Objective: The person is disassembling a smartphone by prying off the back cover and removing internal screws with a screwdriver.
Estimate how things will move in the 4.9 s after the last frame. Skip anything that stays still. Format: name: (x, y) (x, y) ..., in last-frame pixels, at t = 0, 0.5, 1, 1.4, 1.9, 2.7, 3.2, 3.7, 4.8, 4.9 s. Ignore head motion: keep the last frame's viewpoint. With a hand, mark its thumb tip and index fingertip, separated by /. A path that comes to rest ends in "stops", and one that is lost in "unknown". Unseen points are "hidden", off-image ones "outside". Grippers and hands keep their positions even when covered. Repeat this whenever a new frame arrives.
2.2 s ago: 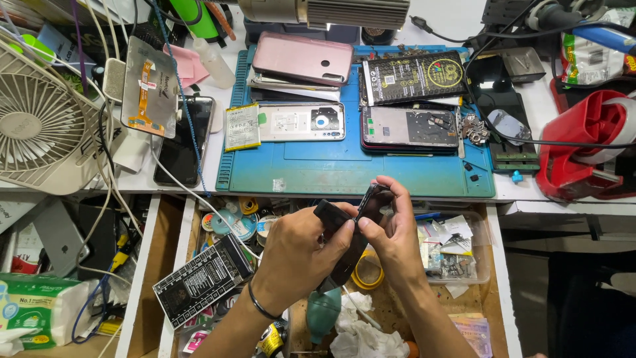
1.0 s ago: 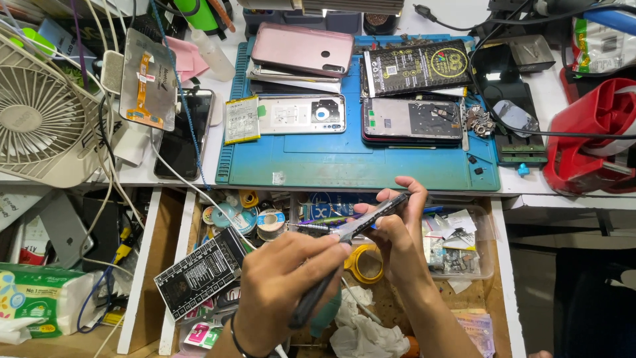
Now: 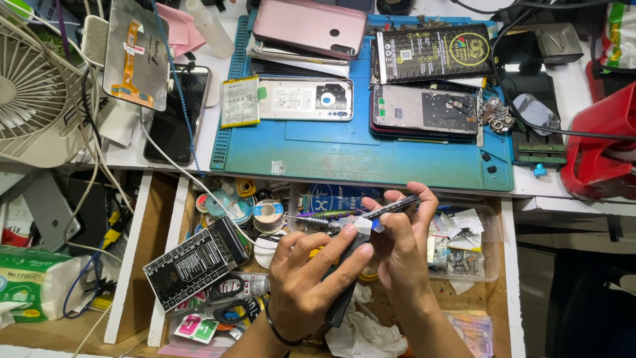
black partly disassembled smartphone: (344, 227) (342, 227) (338, 227) (342, 225) (339, 222) (350, 232) (351, 239) (354, 234) (354, 229) (353, 229)
black-handled pry tool: (346, 276) (347, 280) (347, 278) (342, 274) (347, 276) (291, 303) (352, 274) (335, 239) (342, 235) (341, 235)
left hand: (348, 263)/(368, 248) (353, 268)/(369, 254) (353, 265)/(370, 253) (346, 267)/(365, 248) (353, 264)/(369, 251) (319, 298)/(329, 266) (358, 290)/(359, 252) (342, 253)/(364, 236) (346, 249)/(367, 231) (342, 247)/(369, 235)
right hand: (388, 214)/(410, 188) (388, 213)/(410, 188) (387, 215)/(408, 190) (388, 216)/(408, 191) (388, 211)/(412, 191) (396, 247)/(410, 181) (385, 255)/(400, 184) (374, 237)/(381, 182) (372, 225)/(389, 161) (369, 222)/(389, 161)

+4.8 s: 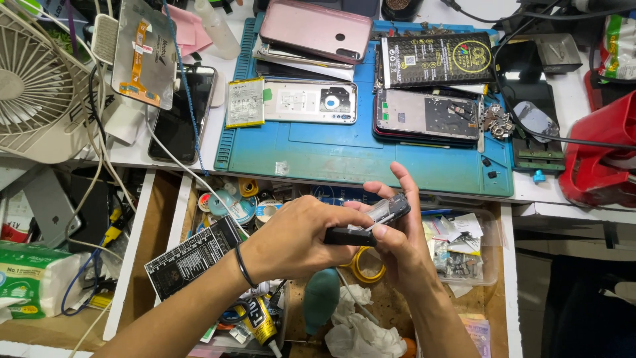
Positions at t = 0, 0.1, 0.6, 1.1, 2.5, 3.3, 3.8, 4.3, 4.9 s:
black partly disassembled smartphone: (360, 231) (359, 231) (343, 253) (345, 249) (355, 239) (360, 236) (364, 235) (351, 243) (357, 268)
black-handled pry tool: (348, 237) (347, 237) (325, 234) (328, 232) (354, 256) (362, 259) (366, 254) (309, 189) (312, 228)
left hand: (352, 250)/(372, 233) (348, 248)/(375, 237) (339, 250)/(367, 234) (346, 250)/(372, 241) (349, 256)/(359, 243) (355, 258)/(354, 243) (353, 256)/(360, 237) (347, 187)/(364, 197) (340, 248)/(351, 226)
right hand: (378, 228)/(394, 165) (375, 225)/(394, 165) (365, 221)/(363, 178) (363, 221)/(367, 177) (369, 245)/(382, 169) (372, 243)/(387, 167) (379, 240)/(388, 178) (378, 235)/(377, 178) (392, 255)/(365, 177)

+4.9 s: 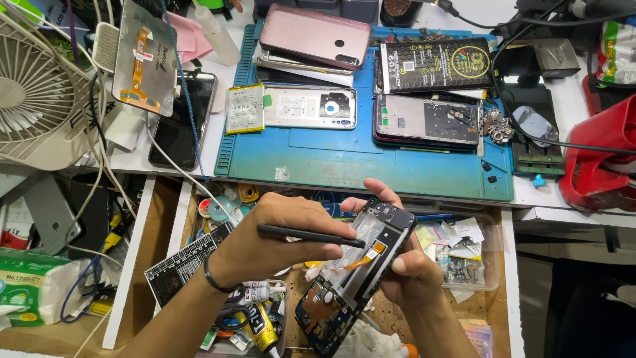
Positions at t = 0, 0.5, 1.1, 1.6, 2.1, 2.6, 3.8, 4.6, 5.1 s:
black partly disassembled smartphone: (358, 275) (355, 276) (350, 278) (349, 279) (360, 285) (372, 268) (354, 250) (376, 257) (365, 257)
black-handled pry tool: (312, 236) (321, 231) (317, 227) (312, 231) (315, 238) (299, 255) (323, 245) (333, 236) (321, 237)
left hand: (341, 255)/(351, 233) (347, 247)/(359, 233) (339, 240)/(351, 232) (329, 244)/(345, 234) (334, 251)/(349, 243) (337, 250)/(348, 233) (371, 282)/(331, 232) (348, 242)/(360, 223) (335, 241)/(350, 227)
right hand: (393, 262)/(366, 183) (393, 261)/(361, 187) (383, 258)/(356, 193) (380, 260)/(346, 197) (378, 238)/(340, 203) (411, 201)/(372, 181) (375, 242)/(362, 184) (414, 240)/(367, 184) (387, 243)/(358, 189)

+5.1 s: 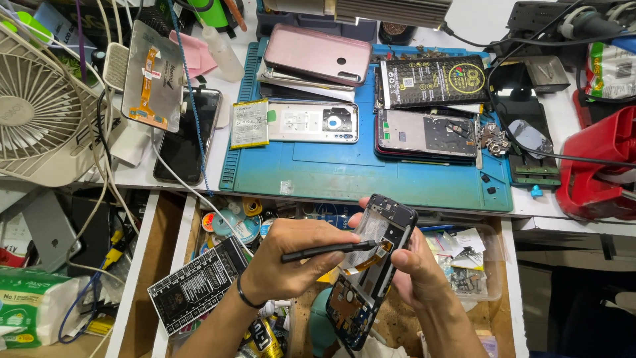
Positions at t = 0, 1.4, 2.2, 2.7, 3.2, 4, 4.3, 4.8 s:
black partly disassembled smartphone: (372, 268) (366, 285) (369, 286) (366, 284) (365, 285) (359, 275) (366, 253) (400, 234)
black-handled pry tool: (330, 250) (321, 250) (315, 253) (319, 260) (318, 261) (309, 257) (293, 253) outside
left hand: (343, 254)/(358, 240) (329, 254)/(346, 238) (328, 257)/(344, 241) (329, 261)/(346, 247) (330, 260)/(347, 247) (317, 254)/(340, 245) (333, 245)/(299, 253) (377, 352)/(364, 357)
right hand: (395, 255)/(363, 202) (391, 259)/(349, 216) (398, 260)/(349, 216) (392, 269)/(355, 213) (389, 267)/(355, 212) (384, 256)/(355, 210) (396, 244)/(380, 197) (429, 260)/(451, 209)

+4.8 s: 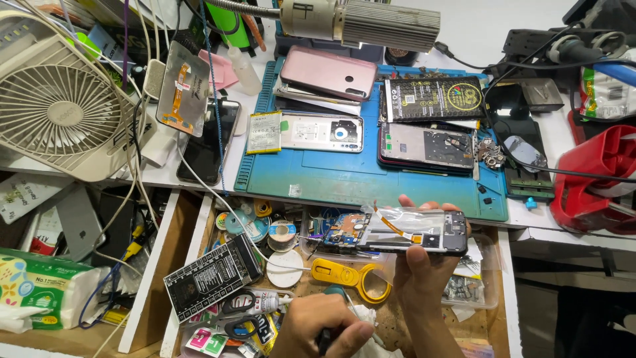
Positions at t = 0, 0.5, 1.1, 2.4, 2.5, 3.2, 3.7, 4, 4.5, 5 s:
black partly disassembled smartphone: (396, 230) (368, 250) (395, 227) (380, 233) (375, 235) (376, 241) (389, 244) (399, 242) (396, 242) (391, 244)
black-handled pry tool: (326, 338) (316, 253) (321, 335) (335, 247) (347, 244) (340, 199) (336, 203) (284, 190) (323, 245) (320, 245)
left hand: (369, 328)/(359, 337) (363, 279)/(320, 262) (374, 340)/(335, 344) (380, 274)/(332, 245) (386, 273)/(342, 242) (375, 226)/(337, 218) (372, 211)/(331, 219) (222, 164)/(296, 174) (334, 249)/(347, 228) (340, 239)/(344, 232)
right hand: (420, 251)/(443, 210) (398, 237)/(396, 199) (435, 227)/(439, 209) (407, 234)/(428, 200) (399, 233)/(421, 201) (424, 232)/(405, 194) (412, 229)/(381, 197) (424, 218)/(388, 205) (423, 220)/(388, 207) (419, 225)/(380, 212)

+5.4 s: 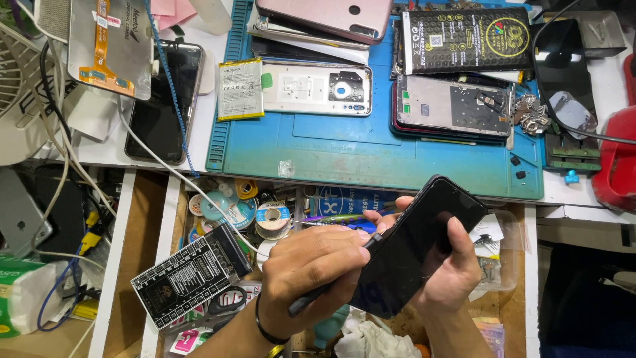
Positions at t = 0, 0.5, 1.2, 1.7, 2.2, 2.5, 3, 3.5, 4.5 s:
black partly disassembled smartphone: (415, 247) (426, 247) (399, 248) (407, 246) (405, 248) (406, 250) (403, 263) (402, 263) (391, 258)
black-handled pry tool: (330, 278) (348, 289) (308, 262) (329, 281) (321, 260) (323, 273) (324, 305) (321, 299) (312, 262)
left hand: (357, 269)/(366, 258) (372, 271)/(383, 258) (346, 251)/(358, 244) (360, 259)/(371, 251) (357, 246)/(367, 241) (364, 261)/(376, 256) (370, 289)/(380, 282) (364, 286)/(372, 280) (352, 256)/(362, 251)
right hand: (453, 222)/(400, 203) (458, 229)/(400, 202) (429, 213)/(373, 209) (447, 211)/(384, 202) (443, 210)/(384, 202) (442, 207)/(380, 210) (435, 209)/(394, 229) (434, 210)/(394, 228) (420, 207)/(374, 220)

